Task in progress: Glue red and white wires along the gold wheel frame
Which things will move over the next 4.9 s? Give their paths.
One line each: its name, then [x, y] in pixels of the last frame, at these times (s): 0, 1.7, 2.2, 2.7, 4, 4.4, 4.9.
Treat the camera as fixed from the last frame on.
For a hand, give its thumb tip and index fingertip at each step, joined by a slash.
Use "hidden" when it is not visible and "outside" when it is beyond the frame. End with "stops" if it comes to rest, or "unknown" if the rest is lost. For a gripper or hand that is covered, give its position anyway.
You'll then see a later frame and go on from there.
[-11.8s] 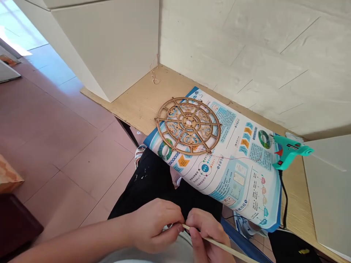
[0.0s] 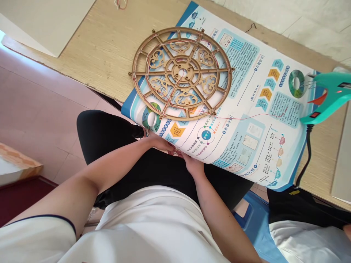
thin wooden stick: hidden hidden hidden [187, 165] [275, 128] [270, 136] [261, 149]

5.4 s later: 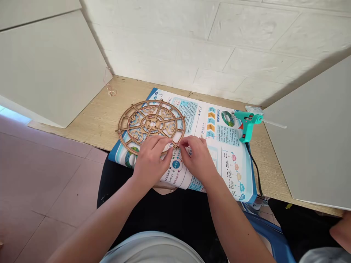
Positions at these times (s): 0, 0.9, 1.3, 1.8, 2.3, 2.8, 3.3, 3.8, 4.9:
gold wheel frame with wires: [152, 126] [146, 120] [149, 118] stops
left hand: [170, 147]/[172, 142] [156, 147]/[159, 147] [155, 153]/[155, 151] [151, 151]/[151, 150] [148, 149]/[143, 150] [146, 149]/[138, 153] [147, 150]/[136, 154] [147, 148]/[139, 151] [146, 148]/[133, 154]
right hand: [182, 145]/[179, 147] [208, 158]/[201, 157] [173, 149]/[172, 152] [160, 150]/[159, 153] [151, 148]/[148, 150] [151, 147]/[149, 151] [151, 147]/[151, 151] [149, 144]/[149, 148] [150, 145]/[148, 150]

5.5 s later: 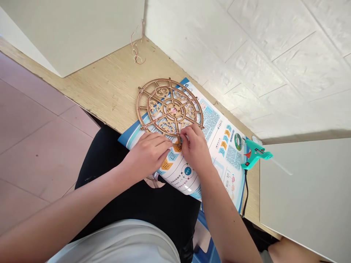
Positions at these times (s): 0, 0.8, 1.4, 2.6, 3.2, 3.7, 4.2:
gold wheel frame with wires: [171, 110] [171, 110] [169, 115] [185, 115] [194, 120] [199, 123] [200, 119]
teal hot glue gun: [256, 154] [256, 154] [256, 154] [256, 154] [263, 179] [243, 179] [243, 179]
left hand: [169, 148]/[172, 147] [168, 145]/[170, 152] [163, 149]/[166, 159] [211, 145]/[203, 139] [212, 147]/[208, 142] [212, 150]/[216, 148] [210, 152]/[212, 144]
right hand: [185, 134]/[180, 137] [182, 136]/[179, 140] [205, 130]/[203, 131] [270, 172]/[264, 174] [262, 186]/[250, 181] [237, 185]/[236, 184] [233, 184]/[238, 189]

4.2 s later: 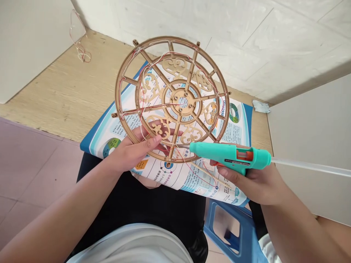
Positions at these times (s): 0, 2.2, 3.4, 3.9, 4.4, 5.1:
gold wheel frame with wires: [173, 100] [169, 96] hidden [168, 95] [165, 100] hidden
teal hot glue gun: [232, 157] hidden [233, 159] [232, 160] [279, 143] [251, 118]

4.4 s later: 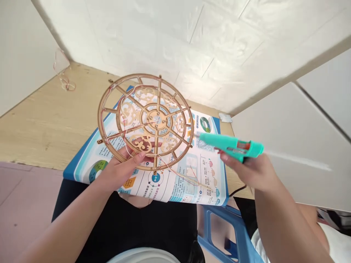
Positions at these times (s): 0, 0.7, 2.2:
gold wheel frame with wires: [147, 121] hidden [129, 120]
teal hot glue gun: [233, 147] [217, 128] [193, 129]
thin wooden stick: [192, 180] [192, 180] [192, 117]
right hand: [215, 151]/[220, 154] [215, 135]/[220, 135] [163, 120]/[154, 129]

